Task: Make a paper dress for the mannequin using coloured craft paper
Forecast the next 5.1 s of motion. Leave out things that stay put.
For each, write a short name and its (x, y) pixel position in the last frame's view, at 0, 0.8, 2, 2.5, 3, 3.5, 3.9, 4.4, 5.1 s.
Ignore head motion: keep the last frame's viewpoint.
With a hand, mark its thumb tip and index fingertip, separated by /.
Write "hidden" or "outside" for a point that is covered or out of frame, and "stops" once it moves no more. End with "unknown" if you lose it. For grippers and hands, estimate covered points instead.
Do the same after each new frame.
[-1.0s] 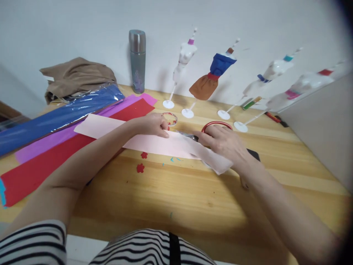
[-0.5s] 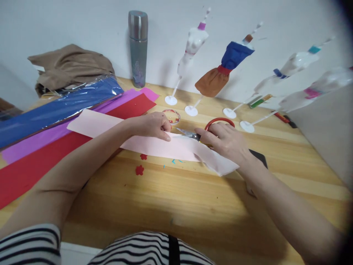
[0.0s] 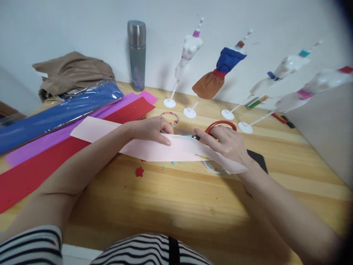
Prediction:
pale pink paper strip: (156, 149) (159, 151) (159, 154) (159, 152) (160, 153) (161, 154) (164, 148) (165, 148) (167, 148)
red-handled scissors: (204, 137) (207, 139) (209, 142) (211, 142) (209, 140) (208, 140) (210, 138) (211, 138) (205, 136)
left hand: (170, 144)/(164, 144) (169, 146)/(159, 141) (169, 151)/(161, 148) (163, 146)/(153, 139) (164, 146)/(155, 142) (165, 145)/(156, 137) (159, 142)/(150, 136) (157, 141)/(150, 132) (158, 142)/(152, 136)
right hand: (205, 140)/(194, 132) (211, 141)/(197, 134) (206, 143)/(198, 138) (207, 142)/(201, 137) (205, 139)/(198, 135) (205, 140)/(197, 134) (205, 142)/(202, 134) (209, 139)/(199, 135) (202, 135)/(195, 131)

